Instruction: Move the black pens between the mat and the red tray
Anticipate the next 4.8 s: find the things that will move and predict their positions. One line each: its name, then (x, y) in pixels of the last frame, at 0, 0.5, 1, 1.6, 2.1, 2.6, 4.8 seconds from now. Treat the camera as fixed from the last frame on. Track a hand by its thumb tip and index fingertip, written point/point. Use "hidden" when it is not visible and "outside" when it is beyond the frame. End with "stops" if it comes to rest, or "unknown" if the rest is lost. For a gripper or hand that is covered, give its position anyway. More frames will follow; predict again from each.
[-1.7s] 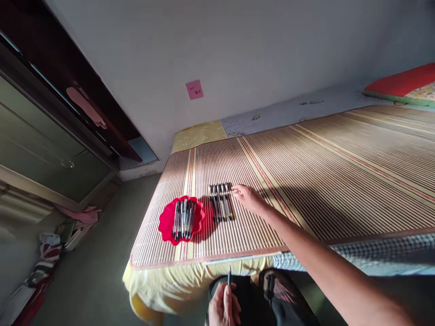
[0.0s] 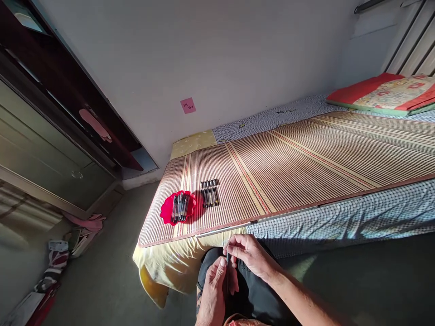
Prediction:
black pen barrel: (228, 267) (228, 266) (229, 267) (231, 266) (220, 254) (224, 252) (226, 198)
pen refill with tip: hidden hidden hidden hidden (248, 231) (240, 234) (221, 195)
left hand: (227, 257)/(234, 272) (233, 260)/(234, 268) (230, 260)/(230, 274) (232, 263)/(235, 273) (234, 252)/(234, 258) (235, 249)/(235, 258) unknown
right hand: (223, 247)/(226, 254) (224, 245)/(226, 254) (227, 246)/(226, 252) (232, 241)/(230, 244) (251, 216)/(248, 217) (243, 221)/(239, 225) (221, 188)/(222, 188)

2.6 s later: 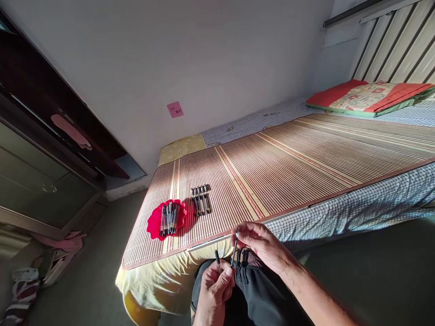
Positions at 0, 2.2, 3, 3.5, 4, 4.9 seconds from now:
black pen barrel: (219, 265) (218, 204) (216, 205) stops
pen refill with tip: (235, 247) (213, 201) hidden hidden hidden hidden
right hand: (236, 233)/(233, 236) (213, 194)/(214, 194) (213, 200)/(213, 198) (213, 203)/(211, 201) stops

